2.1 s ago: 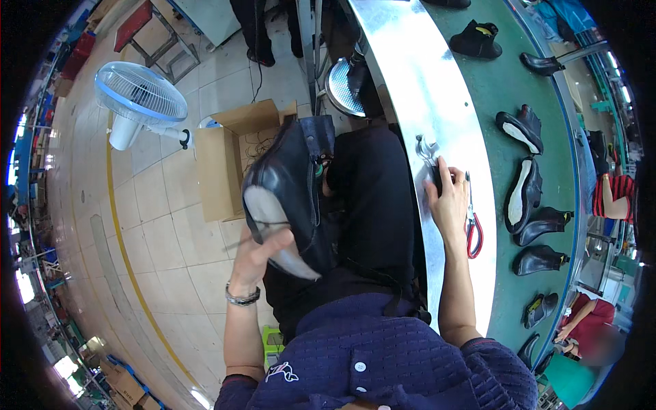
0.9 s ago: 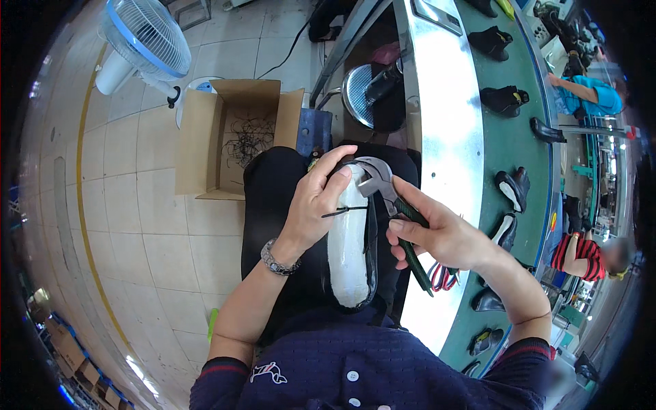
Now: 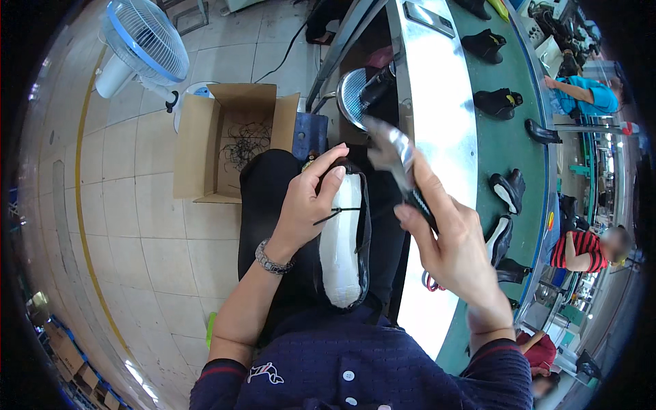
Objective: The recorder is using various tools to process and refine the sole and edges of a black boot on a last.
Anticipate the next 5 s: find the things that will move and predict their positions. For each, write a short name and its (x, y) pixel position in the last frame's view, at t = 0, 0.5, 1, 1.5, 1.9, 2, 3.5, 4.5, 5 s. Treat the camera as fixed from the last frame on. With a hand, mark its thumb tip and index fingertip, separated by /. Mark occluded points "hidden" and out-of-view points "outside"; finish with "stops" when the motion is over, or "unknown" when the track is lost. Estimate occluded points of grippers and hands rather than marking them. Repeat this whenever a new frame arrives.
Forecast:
black ankle boot on a last: (343, 234) (341, 237) (341, 229) (339, 231) (340, 232) (339, 232) (361, 229) (385, 177) (381, 172)
green-handled lasting pliers: (408, 179) (365, 194) (427, 188) (431, 200) (431, 200) (431, 200) (434, 192) (447, 199) (456, 195)
red-handled scissors: (435, 275) (435, 275) (435, 275) (442, 256) (422, 282) (403, 283) (457, 243) stops
left hand: (342, 173)/(344, 155) (336, 176)/(340, 150) (334, 173)/(345, 146) (315, 213)/(312, 175) (324, 197)/(322, 196) (323, 197)/(321, 196) (374, 233)/(383, 194) (412, 137)/(397, 136) (386, 199)/(405, 131)
right hand: (397, 224)/(398, 161) (376, 214)/(365, 161) (411, 205)/(432, 164) (440, 268)/(448, 265) (422, 310)/(401, 278) (418, 321)/(382, 290) (418, 188)/(442, 183) (428, 195)/(418, 169) (427, 204)/(423, 164)

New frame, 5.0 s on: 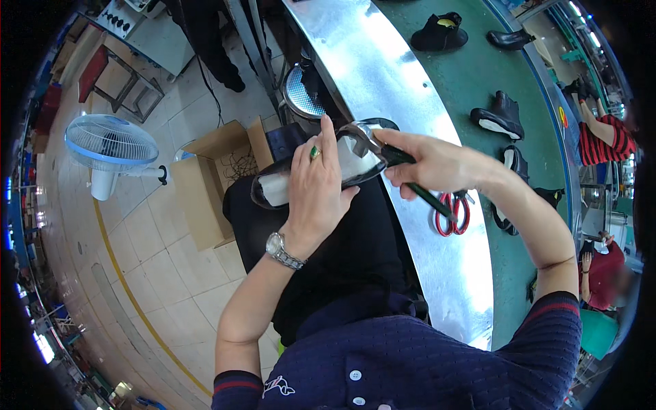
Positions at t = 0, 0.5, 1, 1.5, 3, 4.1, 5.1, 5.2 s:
black ankle boot on a last: (326, 167) (331, 170) (325, 167) (329, 166) (323, 163) (318, 161) (301, 161) (303, 163)
green-handled lasting pliers: (395, 159) (384, 172) (419, 135) (395, 140) (363, 148) (325, 159) (277, 165) (277, 162)
left hand: (350, 188)/(324, 117) (350, 191)/(342, 138) (348, 185)/(343, 145) (346, 181)/(342, 141) (348, 169)/(342, 147) (315, 173)/(312, 146) (296, 191)/(275, 150) (297, 192)/(272, 148)
right hand: (384, 177)/(367, 137) (383, 201)/(382, 153) (409, 149)/(404, 108) (395, 155)/(390, 114) (387, 162)/(377, 114) (373, 168)/(362, 113) (328, 176)/(313, 122) (323, 181)/(311, 126)

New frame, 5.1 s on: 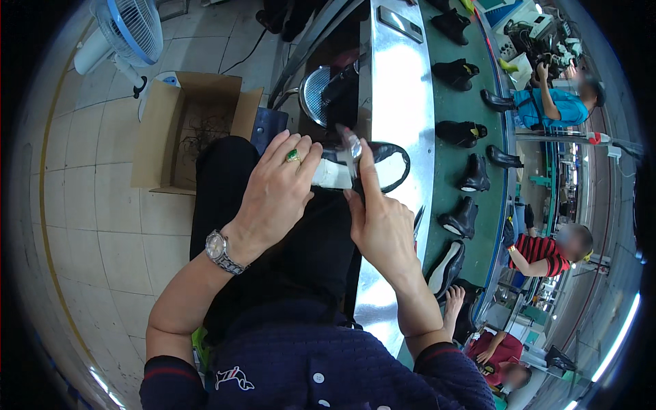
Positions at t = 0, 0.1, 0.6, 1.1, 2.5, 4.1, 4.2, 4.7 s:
black ankle boot on a last: (334, 168) (336, 171) (310, 215) (276, 217) (281, 213) stops
green-handled lasting pliers: (356, 169) (360, 166) (369, 224) (308, 243) (305, 164) (293, 258) (300, 259) (291, 261)
left hand: (306, 191)/(321, 144) (307, 192)/(321, 141) (296, 243)/(263, 164) (240, 220)/(243, 220) (278, 201)/(275, 163) (235, 208)/(264, 186) (238, 213)/(266, 190) (270, 236)/(264, 187)
right hand: (351, 195)/(372, 145) (346, 197)/(369, 146) (360, 238)/(370, 203) (311, 270)/(296, 213) (323, 180)/(286, 130) (334, 260)/(260, 255) (328, 263)/(268, 253) (313, 281)/(265, 240)

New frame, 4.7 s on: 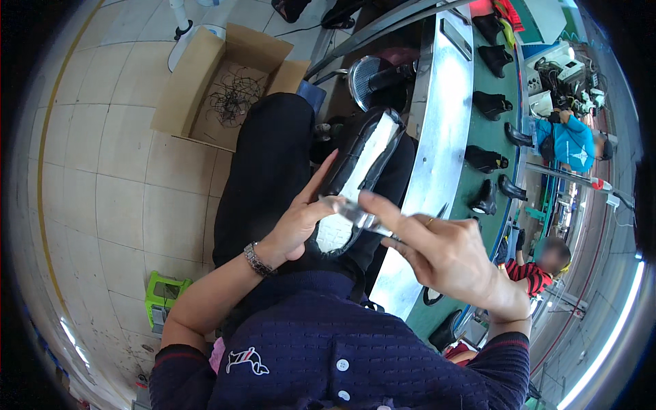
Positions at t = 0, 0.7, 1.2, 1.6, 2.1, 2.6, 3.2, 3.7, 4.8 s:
black ankle boot on a last: (358, 180) (349, 180) (353, 181) (353, 182) (345, 181) (334, 175) (322, 178) (324, 186) (328, 191)
green-handled lasting pliers: (377, 224) (377, 229) (361, 251) (319, 306) (349, 258) (362, 224) (428, 218) (409, 246) (423, 214)
left hand: (347, 201)/(336, 155) (310, 191)/(328, 164) (322, 207)/(322, 172) (339, 258)/(326, 170) (341, 262)/(323, 175) (343, 263)/(324, 177) (367, 195)/(351, 151) (339, 242)/(346, 154) (347, 202)/(386, 187)
right hand: (387, 247)/(364, 200) (398, 240)/(353, 219) (383, 271)/(348, 233) (348, 280)/(293, 285) (369, 261)/(326, 238) (369, 238)/(358, 195) (436, 214)/(414, 211) (408, 232)/(383, 252) (362, 271)/(365, 226)

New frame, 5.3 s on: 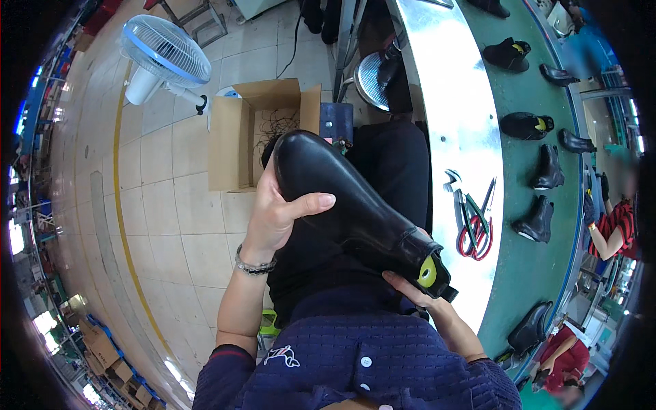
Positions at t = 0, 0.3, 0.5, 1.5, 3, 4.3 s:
black ankle boot on a last: (354, 210) (347, 201) (359, 221) (524, 283) (524, 283) hidden
green-handled lasting pliers: (464, 205) (464, 205) (464, 205) (464, 205) (460, 192) (377, 155)
black ankle boot on a last: (527, 125) (527, 125) (527, 125) (527, 125) (340, 175) (355, 209)
left hand: (333, 199)/(320, 146) (342, 167)/(317, 122) (423, 279)/(399, 188) (400, 229)/(407, 210) (342, 230)/(325, 149) (338, 123)/(347, 108)
right hand: (382, 277)/(394, 231) (378, 261)/(394, 217) (435, 260)/(373, 222) (541, 176)/(545, 172) (454, 200)/(469, 180) (381, 174)/(381, 138)

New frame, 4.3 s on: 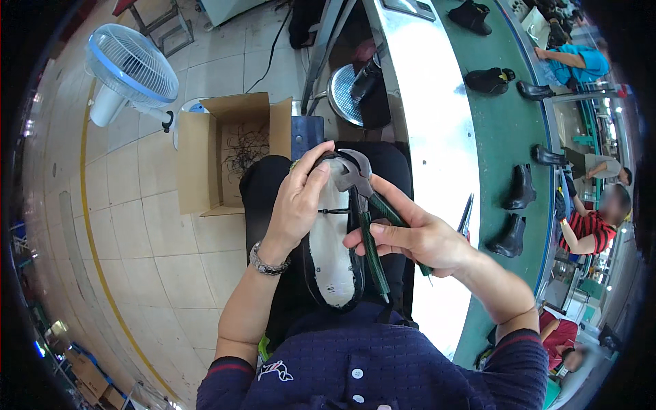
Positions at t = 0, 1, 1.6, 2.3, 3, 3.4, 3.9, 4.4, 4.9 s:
green-handled lasting pliers: (371, 207) (382, 199) (363, 187) (411, 183) (433, 181) stops
black ankle boot on a last: (333, 234) (338, 229) (334, 229) (289, 228) (289, 207) (322, 192) (310, 241) (332, 233) (339, 228)
left hand: (325, 166)/(332, 145) (326, 163)/(333, 145) (322, 169)/(330, 148) (276, 211)/(283, 190) (292, 242)/(281, 208) (317, 256)/(308, 207) (313, 230)/(311, 187) (359, 221)/(350, 194) (347, 294)/(336, 211)
right hand: (375, 226)/(369, 180) (394, 222)/(379, 172) (369, 200)/(362, 140) (342, 199)/(316, 148) (414, 191)/(427, 169) (360, 251)/(373, 194) (336, 294)/(350, 247) (372, 268)/(370, 227) (377, 255)/(376, 218)

